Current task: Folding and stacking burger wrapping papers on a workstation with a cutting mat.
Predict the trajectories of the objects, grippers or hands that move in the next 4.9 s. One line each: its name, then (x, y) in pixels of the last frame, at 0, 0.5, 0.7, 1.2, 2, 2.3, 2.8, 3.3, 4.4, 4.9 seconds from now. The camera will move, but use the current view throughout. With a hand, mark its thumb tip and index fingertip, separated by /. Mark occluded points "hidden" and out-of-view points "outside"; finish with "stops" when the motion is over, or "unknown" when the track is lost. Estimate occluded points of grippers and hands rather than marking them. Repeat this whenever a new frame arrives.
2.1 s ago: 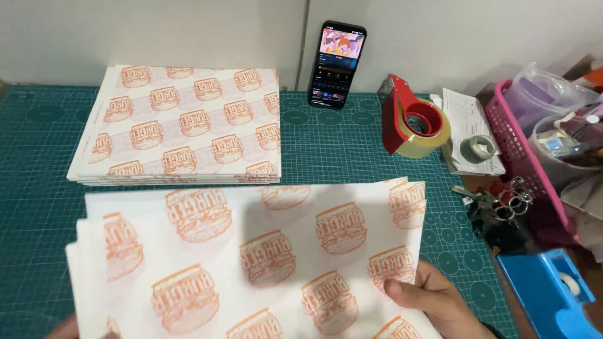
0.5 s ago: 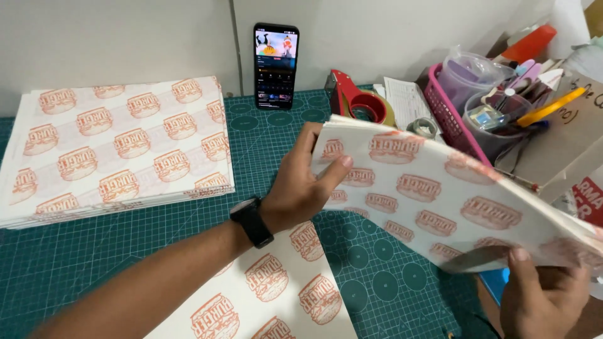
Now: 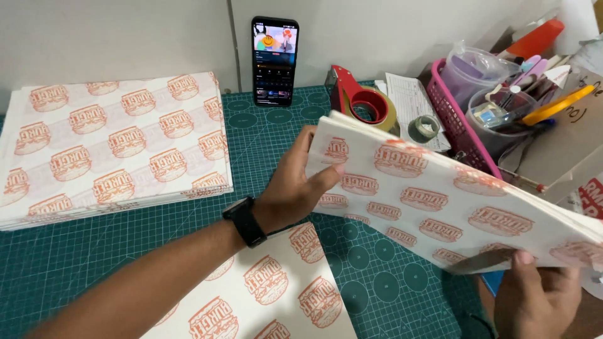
left hand: (341, 170)/(337, 143) (341, 176)/(344, 144) (344, 167)/(351, 142) (337, 175)/(337, 151) (352, 170)/(341, 156) (341, 179)/(334, 155) (339, 169)/(337, 160) (334, 166)/(332, 161) (321, 162)/(327, 157) (322, 165)/(329, 160)
right hand: (520, 247)/(550, 223) (515, 250)/(534, 224) (516, 247)/(534, 244) (508, 245)/(532, 223) (518, 253)/(562, 241) (504, 248)/(542, 232) (502, 243)/(532, 228) (499, 242)/(531, 232) (498, 244)/(534, 230) (494, 242)/(537, 225)

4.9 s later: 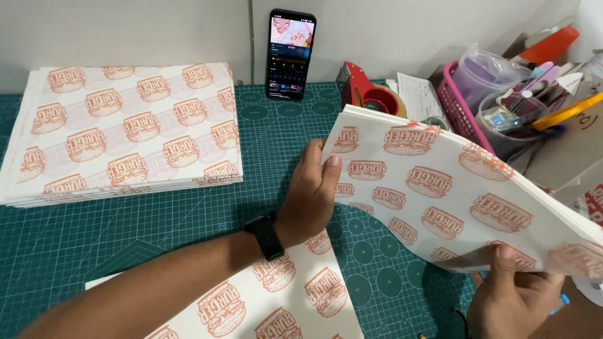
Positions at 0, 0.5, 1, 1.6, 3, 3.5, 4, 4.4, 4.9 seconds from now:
bundle of burger-print wrapping papers: (443, 196) (442, 194) (442, 194) (441, 193) (313, 114) (100, 123) (126, 122) (120, 123) (104, 124)
left hand: (335, 158)/(341, 154) (340, 160)/(340, 147) (340, 157)/(343, 145) (341, 162)/(340, 154) (197, 77)/(185, 53) outside (29, 112)/(31, 119) outside (33, 208)/outside
right hand: (501, 242)/(544, 227) (496, 251)/(536, 240) (499, 253)/(545, 232) (501, 256)/(534, 237) (418, 154)/(424, 146) (189, 99)/(206, 75) (193, 102)/(207, 72) (193, 104)/(211, 73) (184, 106)/(199, 67)

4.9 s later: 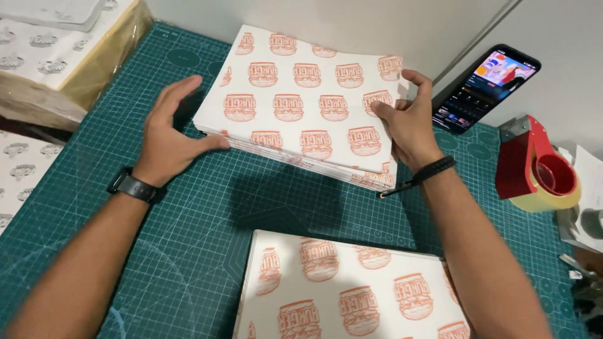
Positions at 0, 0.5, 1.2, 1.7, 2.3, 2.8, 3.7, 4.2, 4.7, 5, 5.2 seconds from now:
bundle of burger-print wrapping papers: (306, 97) (302, 98) (302, 96) (299, 93) (304, 100) (309, 100) (290, 96) (303, 95) (290, 95) stops
left hand: (229, 146)/(198, 81) (225, 135)/(208, 92) (225, 134)/(208, 89) (221, 134)/(207, 91) (223, 139)/(207, 89) (225, 140)/(212, 89) (205, 146)/(213, 135) unknown
right hand: (369, 103)/(398, 73) (372, 106)/(399, 80) (373, 103)/(395, 80) (372, 100)/(373, 91) (375, 104)/(377, 95) (379, 103)/(383, 92) (379, 100)/(380, 88) stops

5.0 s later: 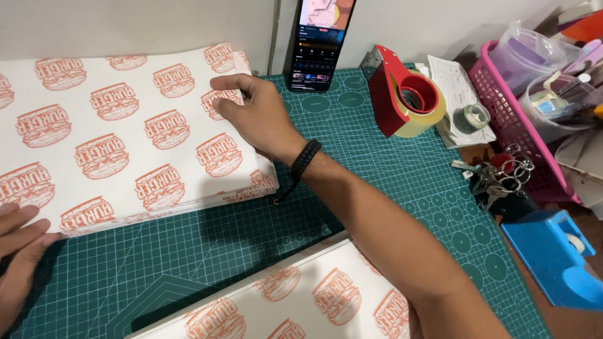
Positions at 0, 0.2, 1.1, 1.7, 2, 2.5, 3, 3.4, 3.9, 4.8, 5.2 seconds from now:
left hand: (45, 239)/(43, 229) (43, 238)/(42, 230) (52, 229)/(47, 231) (56, 231)/(9, 203) (31, 241)/outside (33, 245)/outside (21, 235)/outside (12, 229)/outside (31, 240)/outside (40, 227)/(32, 224) (41, 230)/(30, 219)
right hand: (216, 101)/(212, 86) (215, 100)/(211, 84) (211, 87)/(214, 76) (183, 212)/(174, 181) (183, 214)/(170, 181) (186, 207)/(177, 177) (183, 202)/(179, 178) (184, 201)/(170, 174) (186, 197)/(183, 178) (177, 210)/(178, 182) (146, 189)/(162, 172)

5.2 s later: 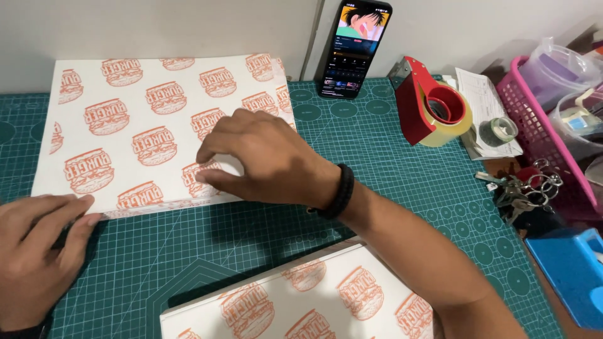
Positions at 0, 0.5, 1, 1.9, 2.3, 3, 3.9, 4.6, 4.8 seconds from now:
left hand: (94, 210)/(86, 200) (213, 297)/(218, 290) (266, 333)/(269, 306) (379, 283)/(368, 247) (389, 275)/(382, 240) (360, 269)/(371, 282) (373, 276)/(383, 282) (371, 273)/(382, 286) (373, 279)/(381, 282)
right hand: (197, 177)/(206, 165) (204, 155)/(208, 150) (317, 19)/(316, 31) (419, 290)/(422, 256) (411, 291)/(411, 261) (420, 289)/(439, 275) (416, 293)/(449, 274) (411, 269)/(425, 248) (419, 290)/(445, 274)

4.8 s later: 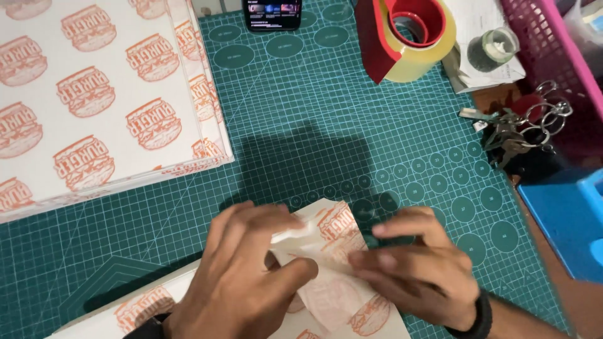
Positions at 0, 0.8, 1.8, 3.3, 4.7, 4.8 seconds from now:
left hand: (300, 265)/(306, 270) (311, 273)/(303, 281) (307, 270)/(308, 269) (299, 272)/(307, 274) stops
right hand: (361, 271)/(384, 255) (353, 243)/(365, 220) (351, 256)/(368, 236) (349, 240)/(361, 220) (350, 242)/(360, 215) (348, 241)/(356, 217)

